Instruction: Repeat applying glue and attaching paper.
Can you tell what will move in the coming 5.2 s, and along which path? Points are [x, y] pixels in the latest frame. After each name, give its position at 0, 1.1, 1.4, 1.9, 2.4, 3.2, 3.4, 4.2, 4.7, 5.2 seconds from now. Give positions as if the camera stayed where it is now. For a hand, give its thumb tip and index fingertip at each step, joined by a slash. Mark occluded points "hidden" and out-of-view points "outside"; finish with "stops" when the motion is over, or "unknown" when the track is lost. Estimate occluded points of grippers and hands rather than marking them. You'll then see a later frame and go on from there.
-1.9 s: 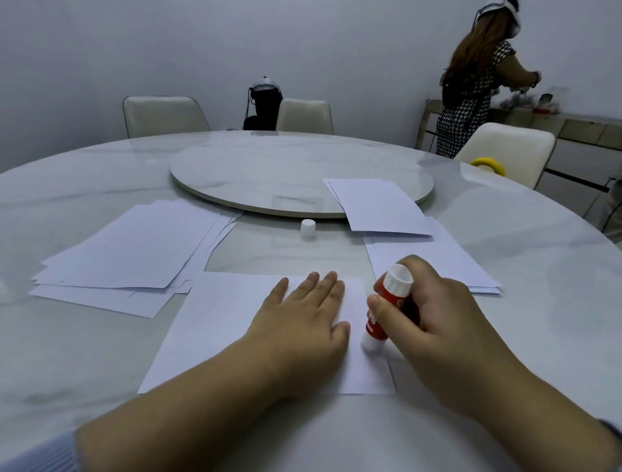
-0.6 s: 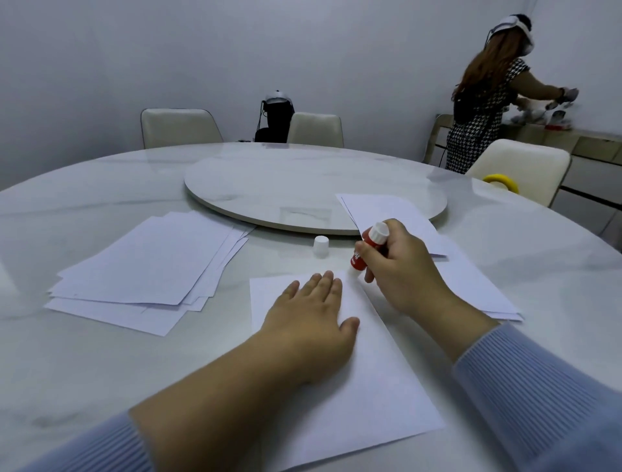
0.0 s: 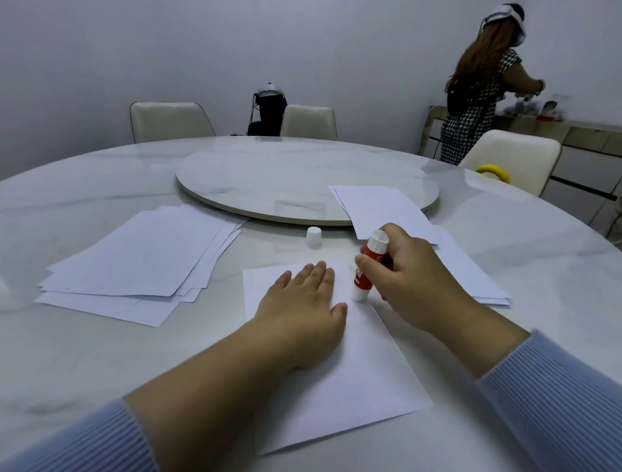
red and white glue stick: [368, 266] [527, 272] [406, 243] [367, 261] [413, 337] [479, 248] [386, 225] [347, 275] [429, 361] [450, 179]
white paper sheet: [321, 346] [284, 329] [286, 345] [285, 347] [285, 347] [320, 349] [303, 353] [300, 357] [300, 357] [301, 348]
left hand: [342, 297]/[332, 259] [356, 331]/[345, 281] [361, 327]/[350, 275] [359, 326]/[350, 274] [356, 324]/[350, 275] [337, 307]/[311, 257] [324, 322]/[312, 266] [323, 319]/[309, 265] [323, 319]/[307, 266] [322, 351]/[335, 299]
right hand: [356, 252]/[371, 257] [516, 253]/[525, 259] [394, 233]/[401, 238] [354, 253]/[363, 255] [399, 324]/[400, 316] [467, 232]/[478, 238] [373, 218]/[381, 219] [334, 264]/[349, 267] [414, 357]/[415, 342] [452, 193]/[440, 169]

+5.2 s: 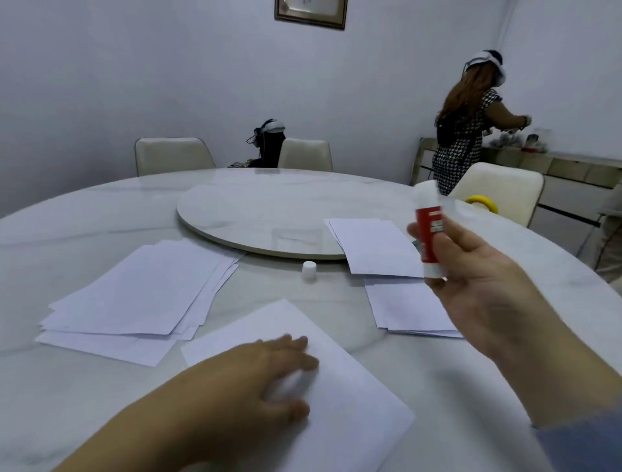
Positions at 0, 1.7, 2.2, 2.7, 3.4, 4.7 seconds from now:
red and white glue stick: [430, 231] [328, 262] stops
white paper sheet: [413, 304] [433, 263] [307, 314] [302, 364] [303, 388] [299, 389]
left hand: [317, 393]/[329, 339] [272, 285]/[273, 262] [241, 330]/[237, 281] [216, 363]/[217, 344] [213, 408]/[221, 366] [212, 418]/[225, 371]
right hand: [435, 238]/[424, 215] [532, 241]/[525, 230] [391, 319]/[396, 248] [360, 368]/[363, 352] [357, 396]/[367, 383] [358, 400]/[366, 391]

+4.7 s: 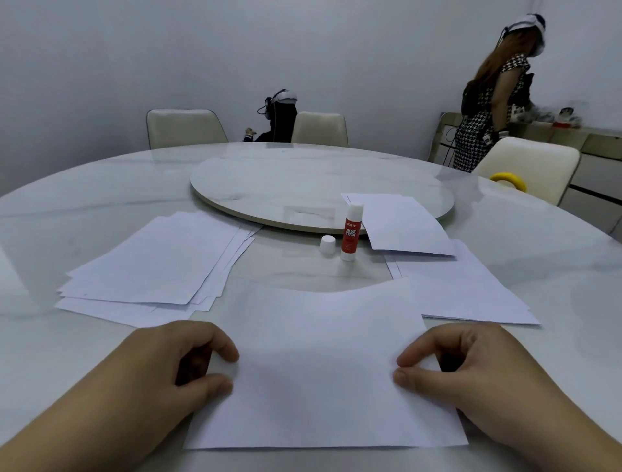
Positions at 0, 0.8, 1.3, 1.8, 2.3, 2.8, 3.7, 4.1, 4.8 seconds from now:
white paper sheet: [321, 362] [322, 364] [322, 364] [319, 367] [319, 367] [319, 367] [333, 363] [476, 147] [399, 215]
left hand: [233, 386]/[246, 340] [232, 387]/[243, 344] [233, 386]/[248, 343] [248, 351]/[248, 348] [310, 345]/[293, 283] [284, 335]/[271, 280] [268, 326]/[252, 268] [219, 287]/[203, 263] [198, 297]/[193, 313]
right hand: [385, 375]/[395, 367] [386, 379]/[397, 368] [385, 380]/[396, 370] [390, 316]/[393, 312] [328, 323]/[320, 281] [362, 329]/[363, 283] [394, 330]/[381, 326] [532, 179]/[526, 170] [413, 243]/[418, 234]

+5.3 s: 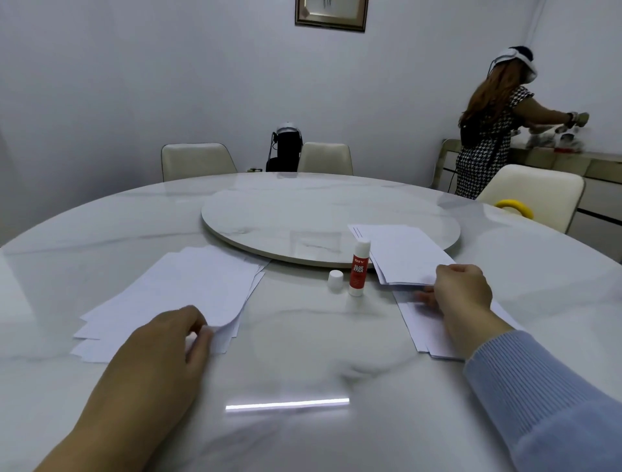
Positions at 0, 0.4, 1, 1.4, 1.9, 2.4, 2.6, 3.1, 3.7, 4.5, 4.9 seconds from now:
red and white glue stick: [360, 269] [359, 268] [433, 251] [434, 283] [391, 305] [416, 363] [428, 391] [587, 361] [419, 288] [419, 384] [564, 367]
white paper sheet: [406, 253] [416, 264] stops
white paper sheet: [173, 292] [224, 291] [313, 393] [305, 381] [299, 383] [299, 383] [299, 383] [340, 419] [343, 391] [342, 395] [314, 417]
left hand: [208, 327]/[206, 346] [205, 313]/[215, 315] [249, 378]/[254, 403] [378, 342]/[366, 296] [368, 352]/[366, 310] [368, 353]/[366, 310] [367, 353]/[365, 311] [384, 429]/[438, 391] [369, 338]/[353, 299] [360, 348]/[351, 307] [341, 384]/[373, 346]
right hand: [447, 272]/[445, 268] [346, 265]/[374, 252] [421, 247]/[419, 245] [409, 287]/[420, 273] [373, 303]/[384, 303] [394, 359]/[404, 358] [407, 387]/[412, 378] [567, 358]/[544, 346] [412, 273]/[413, 272] [401, 372]/[411, 375] [565, 343]/[560, 357]

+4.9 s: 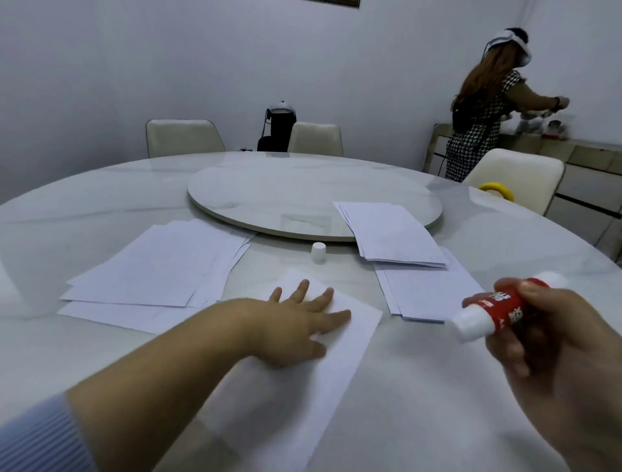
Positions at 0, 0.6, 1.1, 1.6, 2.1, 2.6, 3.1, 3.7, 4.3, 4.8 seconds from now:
red and white glue stick: [505, 308] [363, 276] [404, 355] [458, 255] [341, 263] [426, 369] [426, 206] [338, 236] stops
white paper sheet: [292, 365] [274, 352] [274, 352] [318, 367] [313, 367] [313, 367] [298, 365] [284, 353] [302, 377] [302, 377]
white paper sheet: [428, 290] [428, 290] [428, 290] [428, 290] [428, 290] [428, 290] [428, 290] [428, 290] [431, 286] [445, 282]
left hand: [319, 340]/[351, 308] [344, 342]/[338, 293] [342, 343]/[336, 292] [352, 327]/[377, 300] [331, 317]/[323, 277] [330, 318]/[320, 279] [314, 374]/[336, 342] [297, 376]/[314, 320] [307, 355]/[316, 317] [300, 316]/[309, 305]
right hand: [511, 292]/[504, 301] [356, 270]/[358, 271] [395, 355]/[388, 342] [450, 243]/[451, 244] [336, 260]/[335, 258] [423, 378]/[406, 357] [433, 212]/[415, 199] [327, 244]/[341, 231] [428, 308]/[436, 330] [463, 281]/[471, 291]

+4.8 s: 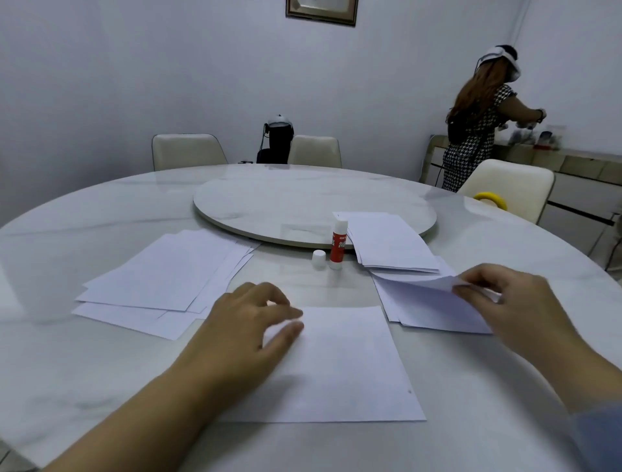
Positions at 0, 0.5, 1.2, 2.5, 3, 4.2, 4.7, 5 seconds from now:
white paper sheet: [432, 284] [334, 251] [284, 349] [292, 352] [304, 372] [304, 372] [304, 372] [311, 379]
left hand: [302, 316]/[310, 308] [279, 264]/[225, 166] [234, 357]/[230, 337] [232, 371]/[233, 341] [226, 329]/[232, 335] [289, 349]/[263, 293] [290, 380]/[243, 293] [290, 380]/[241, 291]
right hand: [452, 285]/[459, 294] [448, 193]/[484, 161] [364, 345]/[360, 335] [363, 341]/[359, 333] [367, 322]/[372, 307] [328, 346]/[356, 299] [339, 372]/[382, 302] [357, 369]/[382, 299]

